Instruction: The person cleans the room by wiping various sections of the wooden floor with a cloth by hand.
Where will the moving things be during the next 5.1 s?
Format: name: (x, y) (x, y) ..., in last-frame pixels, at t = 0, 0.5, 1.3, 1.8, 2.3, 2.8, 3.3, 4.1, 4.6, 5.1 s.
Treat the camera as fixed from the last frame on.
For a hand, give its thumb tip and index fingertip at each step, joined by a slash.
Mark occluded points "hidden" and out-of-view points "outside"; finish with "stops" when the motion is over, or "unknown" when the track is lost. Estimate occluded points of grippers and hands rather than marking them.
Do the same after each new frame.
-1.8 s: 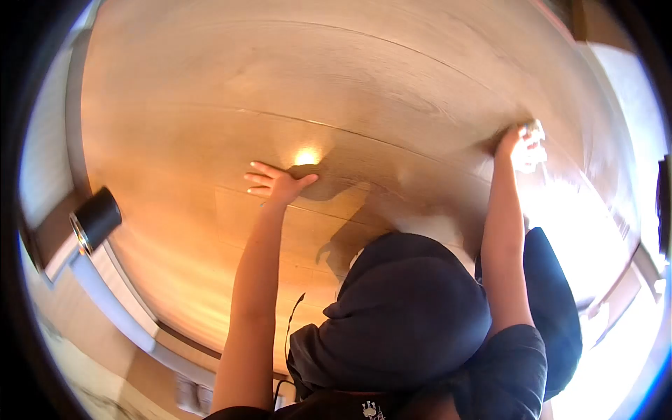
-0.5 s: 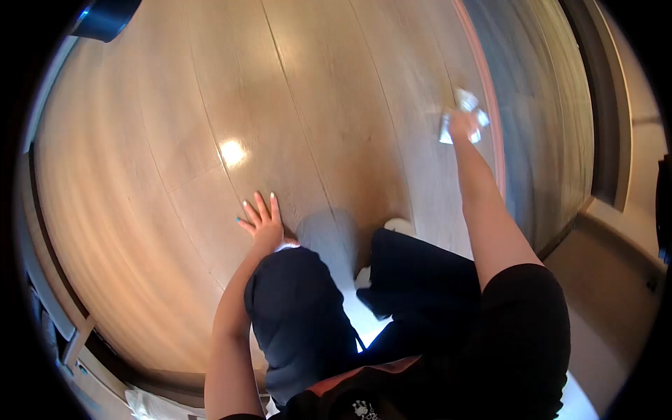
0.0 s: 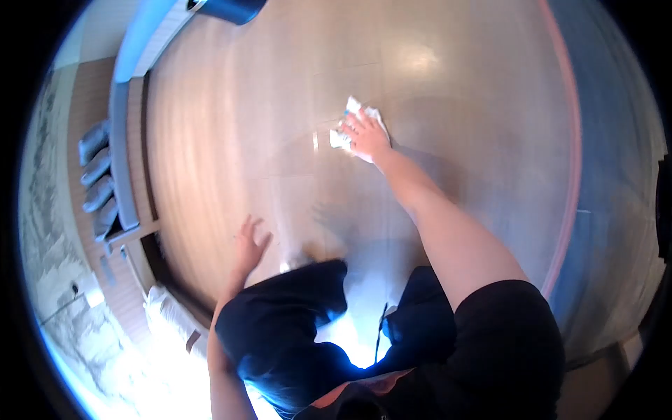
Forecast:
white cleaning cloth: (359, 126) (365, 99) (487, 116) (283, 140) (454, 63) (280, 111) (252, 182) (283, 103) (240, 202) (273, 67)
left hand: (269, 237)/(259, 218) (267, 192)/(263, 184) (277, 106)/(264, 95) (272, 105)/(267, 94) (270, 107)/(268, 97) (221, 149)/(219, 142) (264, 173)/(247, 174) (286, 103)/(278, 91) (244, 193)/(235, 200) (280, 60)/(267, 54)
right hand: (352, 139)/(345, 121) (365, 111)/(355, 96) (471, 117)/(481, 109) (278, 158)/(268, 147) (438, 70)/(448, 65) (275, 129)/(271, 112) (280, 113)/(274, 106) (358, 73)/(378, 66) (353, 74)/(374, 66) (361, 76)/(377, 64)

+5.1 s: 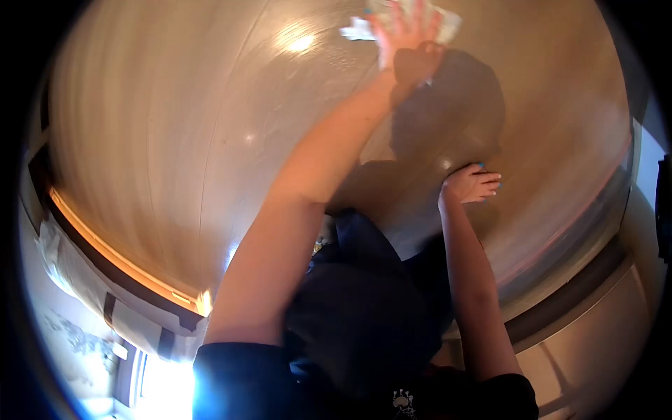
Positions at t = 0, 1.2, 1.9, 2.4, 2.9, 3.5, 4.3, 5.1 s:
white cleaning cloth: (404, 23) (229, 59) (499, 142) (497, 144) (533, 192) (514, 253) (523, 102) (558, 217)
left hand: (441, 48)/(431, 11) (257, 40)/(226, 32) (478, 160)/(499, 157) (468, 106)/(489, 85) (468, 103)/(494, 89) (468, 103)/(495, 89) (473, 97)/(495, 73) (471, 100)/(491, 76)
right hand: (480, 167)/(500, 177) (481, 168)/(502, 177) (479, 168)/(494, 176) (472, 170)/(502, 164) (523, 173)/(546, 170) (523, 238)/(530, 243) (493, 108)/(510, 82) (562, 202)/(569, 209)

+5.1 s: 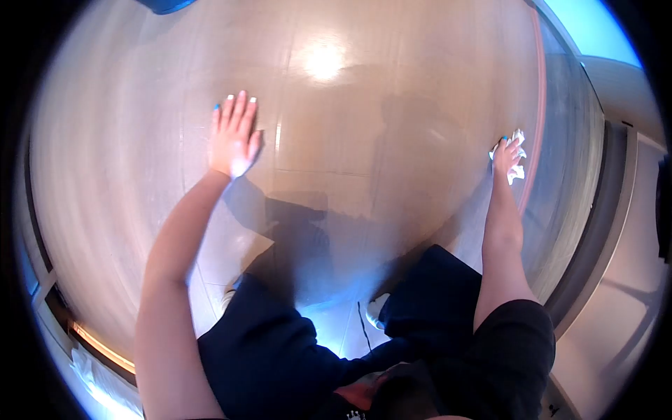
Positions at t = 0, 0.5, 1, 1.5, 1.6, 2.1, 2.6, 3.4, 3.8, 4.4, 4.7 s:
white cleaning cloth: (511, 156) (347, 50) (343, 44) (334, 72) (297, 139) (295, 143) (290, 91) (254, 292) (251, 79) (267, 29) (178, 176)
left hand: (256, 131)/(252, 100) (253, 135)/(253, 104) (193, 200)/(175, 201) (323, 154)/(295, 156) (309, 169)/(282, 171) (327, 118)/(291, 124) (320, 97)/(304, 83) (243, 270)/(240, 291) (292, 68)/(261, 62) (301, 34)/(279, 19) (204, 161)/(181, 169)
right hand: (502, 138)/(519, 139) (314, 51)/(331, 24) (315, 55)/(321, 27) (316, 99)/(302, 76) (297, 169)/(275, 157) (375, 63)/(385, 40) stops

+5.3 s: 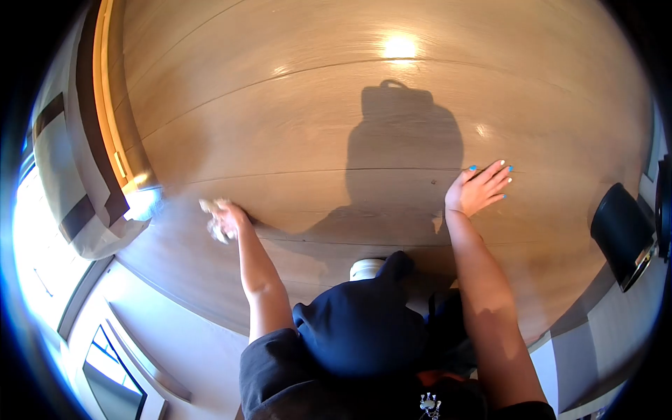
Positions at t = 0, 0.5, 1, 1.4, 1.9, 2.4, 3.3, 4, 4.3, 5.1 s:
white cleaning cloth: (219, 219) (448, 38) (549, 181) outside (203, 114) (209, 118) (558, 104) (195, 101) (204, 75) (568, 193)
left hand: (221, 199)/(212, 210) (479, 70)/(475, 35) (531, 201)/(552, 195) (467, 11)/outside (227, 108)/(208, 110) (221, 86)/(205, 111) (554, 136)/(569, 114) (216, 82)/(195, 88) (230, 47)/(208, 56) (551, 221)/(569, 210)

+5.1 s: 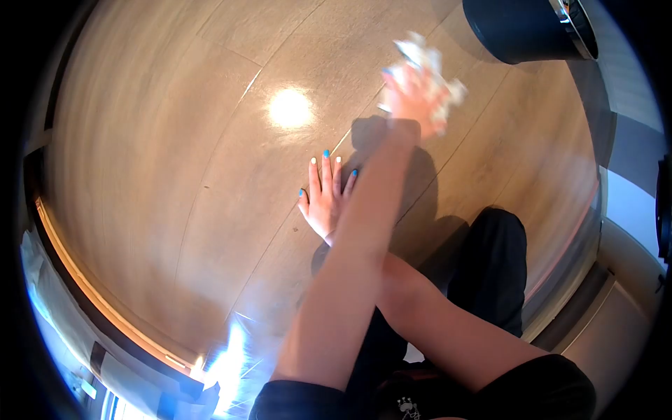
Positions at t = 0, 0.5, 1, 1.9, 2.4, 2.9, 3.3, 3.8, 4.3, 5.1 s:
white cleaning cloth: (423, 81) (441, 88) (136, 157) (135, 189) (135, 189) (135, 189) (134, 186) (135, 224) (186, 333) (131, 238)
left hand: (439, 123)/(442, 90) (453, 124)/(458, 94) (149, 141)/(132, 144) (201, 319)/(195, 327) (198, 315)/(196, 324) (133, 237)/(121, 226) (139, 194)/(123, 179) (128, 221)/(117, 213) (174, 325)/(178, 336) (123, 229)/(116, 232)
right hand: (302, 194)/(312, 162) (305, 193)/(315, 161) (311, 190)/(317, 160) (214, 257)/(221, 223) (120, 151)/(120, 134) (108, 132)/(108, 110) (109, 130)/(108, 109) (109, 129)/(110, 108) (112, 124)/(113, 104) (110, 129)/(109, 109)

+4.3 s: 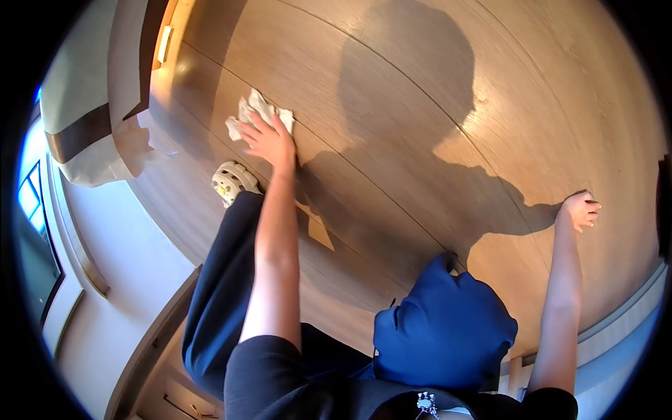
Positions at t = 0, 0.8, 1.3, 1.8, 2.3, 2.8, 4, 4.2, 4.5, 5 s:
white cleaning cloth: (259, 121) (469, 102) (542, 193) (401, 10) (243, 91) outside (318, 4) (284, 58) outside (586, 170)
left hand: (278, 114)/(252, 111) (501, 140)/(501, 104) (527, 221)/(551, 210) (431, 38)/(425, 3) (262, 67)/(240, 80) (478, 8)/outside outside (317, 33)/(285, 45) (499, 0)/outside (578, 199)/(598, 182)

